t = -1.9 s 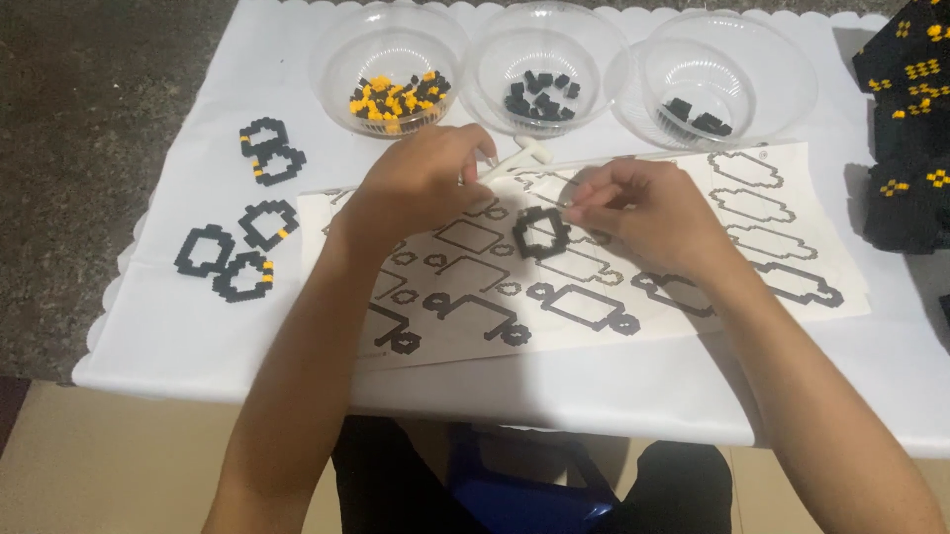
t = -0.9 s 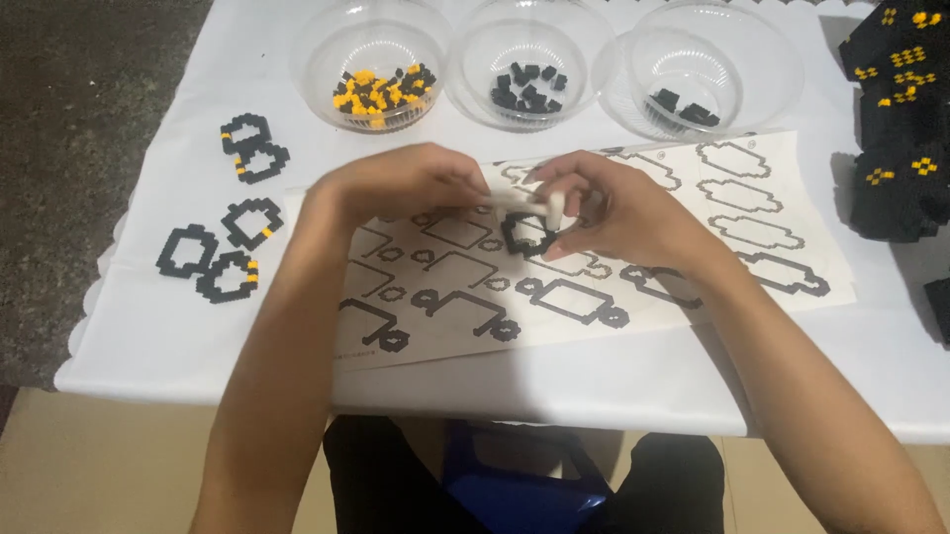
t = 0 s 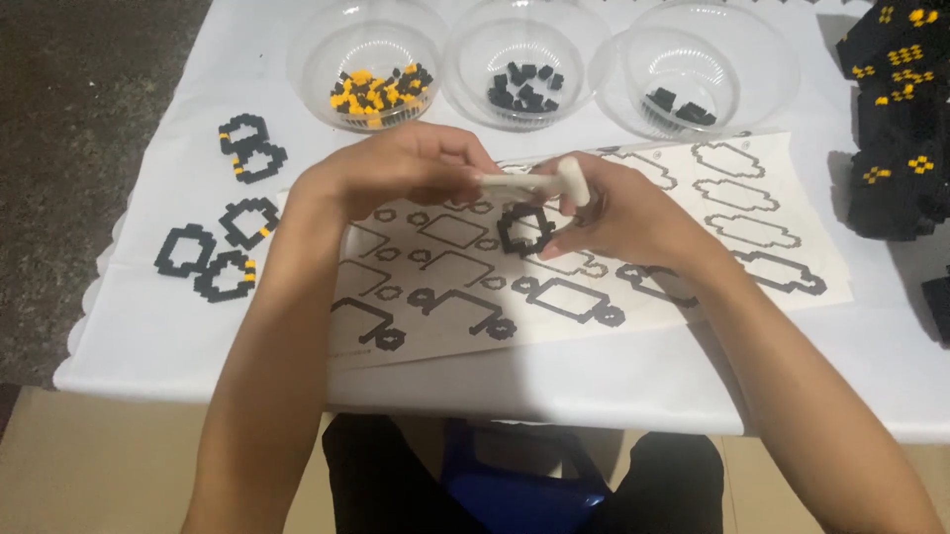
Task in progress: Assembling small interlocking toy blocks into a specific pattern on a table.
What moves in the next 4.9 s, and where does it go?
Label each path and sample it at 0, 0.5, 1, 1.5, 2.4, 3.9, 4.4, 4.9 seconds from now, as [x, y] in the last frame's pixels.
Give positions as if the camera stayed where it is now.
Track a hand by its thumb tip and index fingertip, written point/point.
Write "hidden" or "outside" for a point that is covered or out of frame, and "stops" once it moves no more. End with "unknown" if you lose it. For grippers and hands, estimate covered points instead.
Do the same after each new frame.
small white toy hammer: [534, 182] [530, 184] [530, 191] [521, 202] [520, 176] [425, 133] [415, 140] [409, 133]
black block ring: [525, 228] [525, 227] [526, 227] [524, 230] [525, 227] [574, 148] [567, 135] [565, 134]
left hand: [484, 183]/[495, 194] [480, 184]/[484, 197] [472, 182]/[483, 196] [468, 189]/[479, 207] [468, 165]/[483, 177] [384, 116]/[398, 115] [394, 122]/[402, 128] [403, 106]/[396, 96]
right hand: [546, 262]/[537, 189] [540, 263]/[536, 194] [547, 263]/[538, 190] [546, 260]/[531, 189] [541, 259]/[535, 191] [583, 188]/[592, 118] [589, 170]/[595, 130] [591, 163]/[599, 130]

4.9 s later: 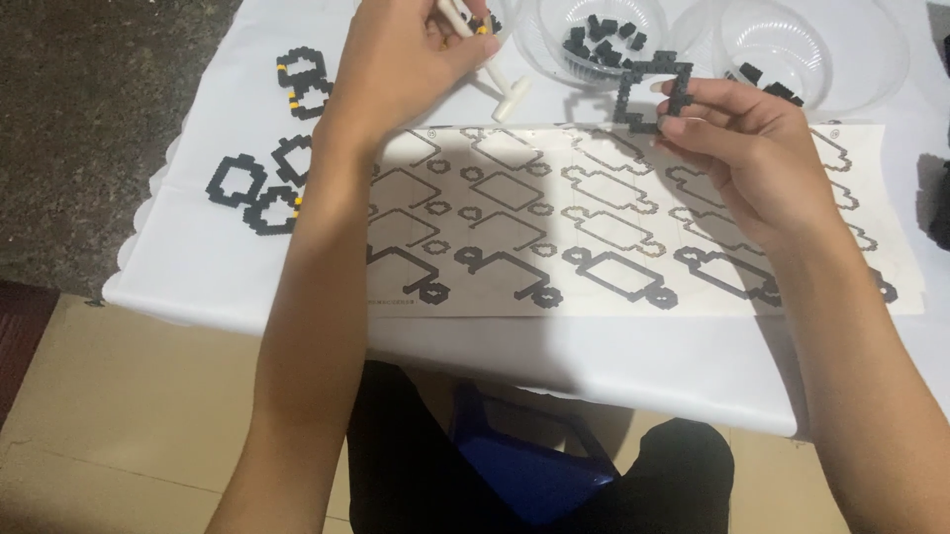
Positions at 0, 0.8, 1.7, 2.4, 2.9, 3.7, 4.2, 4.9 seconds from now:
small white toy hammer: [491, 71] [498, 83] [485, 86] [451, 111] stops
black block ring: [652, 93] [648, 97] [642, 98] [639, 99] [625, 113] [630, 119] [585, 156] [565, 186]
left hand: [483, 45]/[479, 32] outside/[465, 19] outside/[446, 17] outside/[411, 13] outside [599, 110]/[604, 101] [552, 144]/[547, 144] [534, 180]/[537, 149]
right hand: [673, 130]/[688, 93] [668, 124]/[661, 103] [665, 127]/[673, 103] [663, 126]/[673, 106] [649, 144]/[654, 109] [664, 133]/[656, 105] [624, 175]/[610, 139] [597, 204]/[583, 168]

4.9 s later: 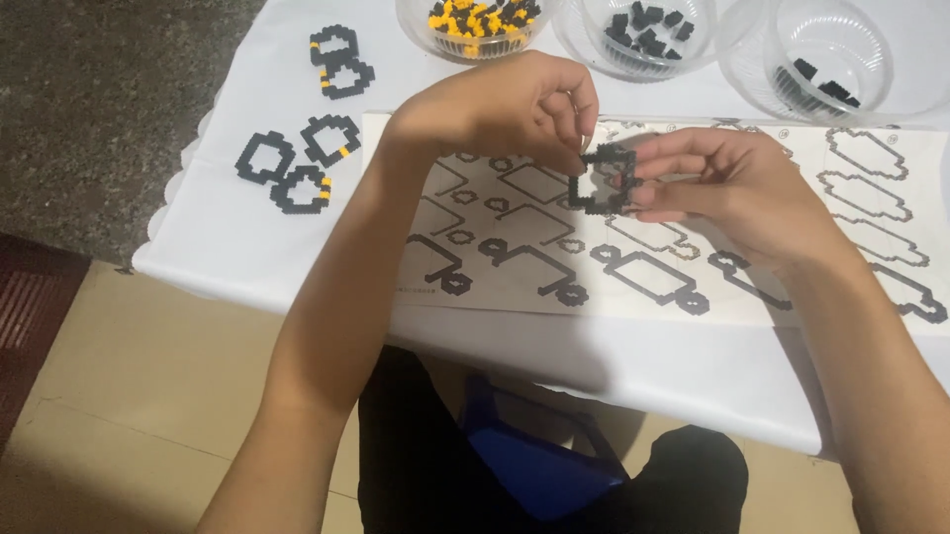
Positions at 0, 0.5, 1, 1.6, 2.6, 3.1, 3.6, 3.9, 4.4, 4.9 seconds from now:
black block ring: [603, 179] [609, 164] [284, 86] hidden [271, 109] [271, 109] [271, 109] [271, 109] [271, 109] hidden
black and yellow block ring: [334, 44] [334, 44] [334, 44] [334, 44] [334, 44] [334, 44] [327, 34] [315, 51] [261, 51] [284, 115]
black and yellow block ring: [347, 76] [347, 76] [347, 76] [347, 76] [347, 76] [347, 76] [347, 76] [347, 76] [274, 82] [291, 131]
left hand: [572, 171]/[577, 139] [594, 147]/[592, 127] [267, 75]/[232, 42] [347, 108]/[282, 42] [290, 177]/[273, 130] [297, 68]/outside [340, 75]/[345, 25] [320, 86]/[325, 31] [250, 71]/[259, 22] [312, 158]/[298, 111]
right hand: [636, 200]/[623, 162] [647, 173]/[639, 151] [671, 144]/[653, 133] [684, 136]/[670, 131] [697, 123]/[683, 117] [696, 124]/[681, 120] [696, 122]/[681, 118] [694, 123]/[677, 121] [701, 123]/[685, 119] [691, 130]/[672, 126]

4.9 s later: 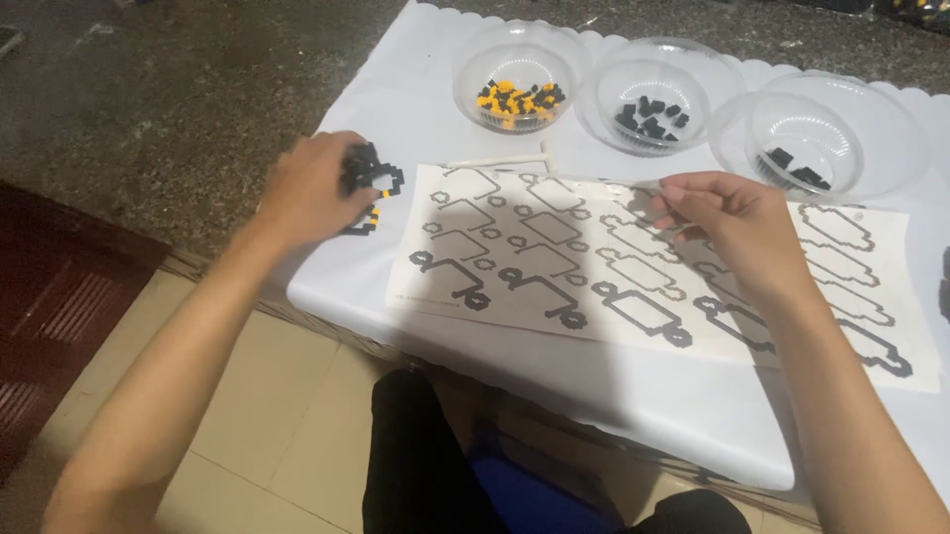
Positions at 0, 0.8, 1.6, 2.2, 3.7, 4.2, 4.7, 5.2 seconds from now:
black and yellow block ring: [359, 160] [374, 147] [367, 123] [344, 121] [652, 191] [627, 212] [618, 213] [624, 189]
black and yellow block ring: [383, 181] [383, 181] [383, 181] [361, 153] [684, 203] [680, 194] [688, 209] [723, 224]
black and yellow block ring: [359, 220] [359, 220] [359, 220] [355, 213] [691, 259] [690, 269] [685, 277] [762, 286]
left hand: [378, 192]/[372, 158] [381, 171]/[368, 140] [370, 164]/[366, 137] [365, 151]/[348, 116] [672, 221]/[695, 170] [658, 219]/[674, 165] [650, 200]/[662, 172] [628, 170]/[650, 135]
right hand: [670, 192]/[657, 189] [677, 188]/[666, 186] [683, 184]/[672, 183] [691, 181]/[679, 176] [676, 240]/[685, 166] [654, 239]/[680, 188] [676, 248]/[683, 204] [715, 273]/[721, 205]

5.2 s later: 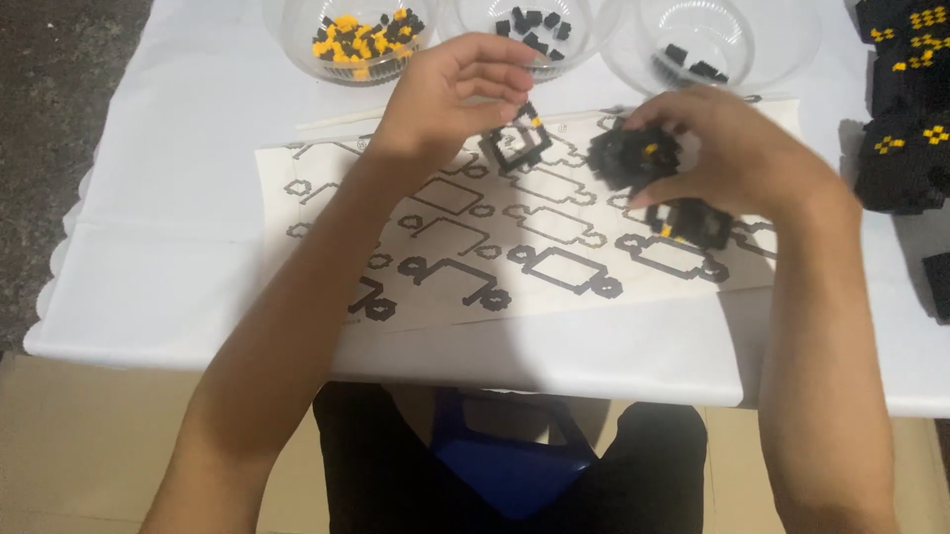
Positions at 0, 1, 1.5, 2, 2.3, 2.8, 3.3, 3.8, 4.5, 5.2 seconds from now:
black and yellow block ring: [515, 139] [574, 119] [565, 133] [563, 132] [559, 146] [559, 157] [574, 122] [568, 121] [542, 123] [544, 136]
black and yellow block ring: [689, 223] [757, 172] stops
left hand: [515, 114]/[531, 63] [554, 119]/[560, 68] [552, 103]/[561, 76] [555, 98]/[562, 74] [556, 115]/[564, 96] [557, 126]/[569, 117] [534, 117]/[548, 100] [533, 93]/[557, 75] [540, 103]/[551, 72] [555, 118]/[560, 99]
right hand: [635, 212]/[626, 129] [595, 99]/[558, 130] [591, 101]/[591, 79] [567, 121]/[563, 102] [553, 139]/[591, 97] [553, 157]/[585, 99] [578, 119]/[587, 87] [602, 99]/[577, 81] [570, 129]/[559, 80] [558, 134]/[555, 98]

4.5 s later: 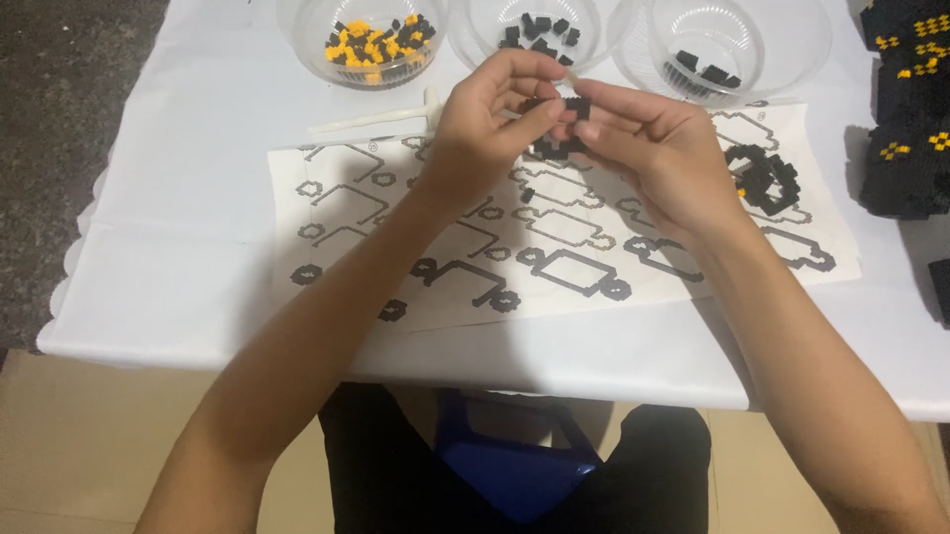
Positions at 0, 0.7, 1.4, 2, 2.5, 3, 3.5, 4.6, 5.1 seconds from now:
left hand: [552, 108]/[563, 78] [566, 122]/[571, 104] [564, 118]/[579, 94] [552, 125]/[566, 108] [551, 105]/[553, 100] [538, 111]/[553, 99] [540, 114]/[551, 100] [551, 95]/[558, 75] [554, 107]/[566, 83]
right hand: [581, 134]/[570, 86] [569, 139]/[565, 103] [577, 136]/[572, 107] [600, 132]/[591, 100] [580, 148]/[568, 118] [639, 120]/[629, 74] [702, 117]/[706, 52] [582, 99]/[575, 106] [567, 113]/[562, 129]

